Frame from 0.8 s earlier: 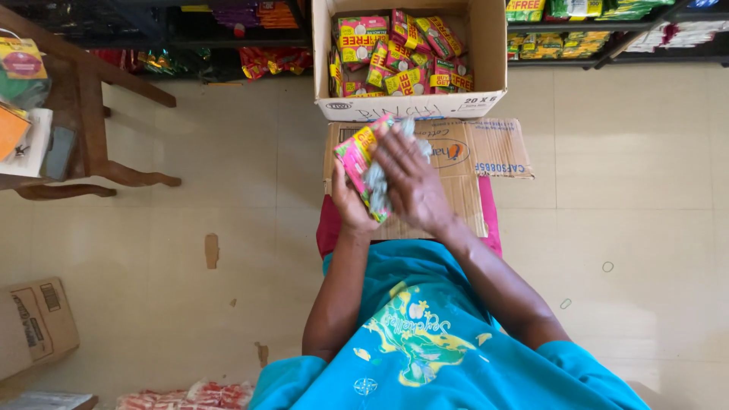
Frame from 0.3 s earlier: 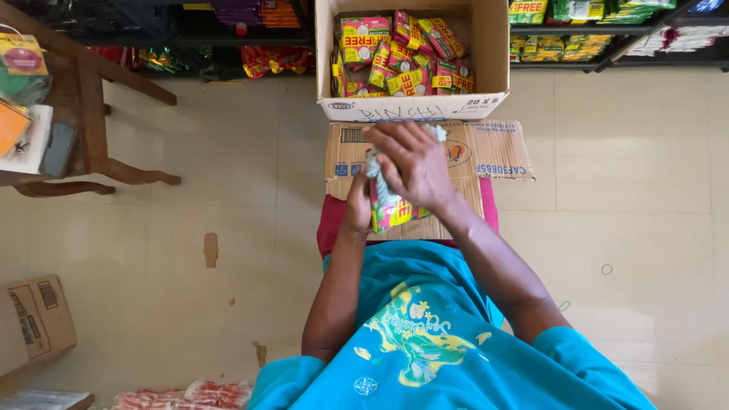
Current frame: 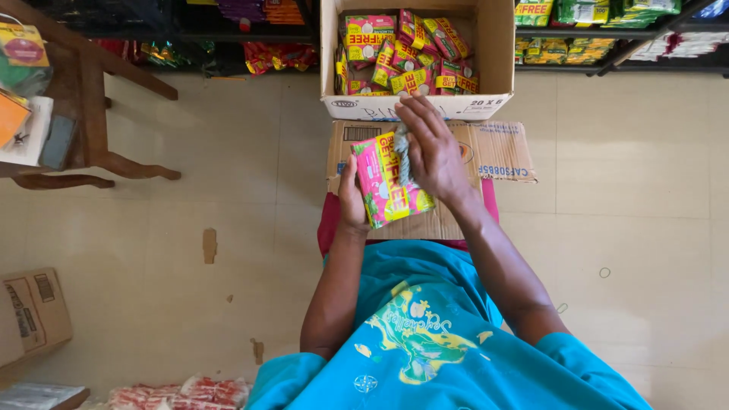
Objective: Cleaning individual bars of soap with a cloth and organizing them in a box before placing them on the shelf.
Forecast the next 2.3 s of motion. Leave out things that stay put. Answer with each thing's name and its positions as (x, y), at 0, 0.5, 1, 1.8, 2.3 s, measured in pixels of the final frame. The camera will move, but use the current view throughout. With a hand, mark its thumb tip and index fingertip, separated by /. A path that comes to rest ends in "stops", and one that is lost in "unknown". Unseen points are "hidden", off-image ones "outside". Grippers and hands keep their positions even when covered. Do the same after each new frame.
pink and yellow soap pack: (391, 179) (364, 155) (382, 170) stops
light blue-grey cloth: (404, 154) (406, 176) (415, 172) (417, 184) (420, 187)
left hand: (350, 157)/(380, 146) (323, 160)/(344, 145) (342, 154)/(371, 147) (344, 159)/(365, 158) (347, 160)/(367, 165)
right hand: (411, 135)/(394, 106) (380, 205)/(375, 165) (413, 160)/(411, 136) (406, 176)/(406, 143) (403, 170)/(407, 167)

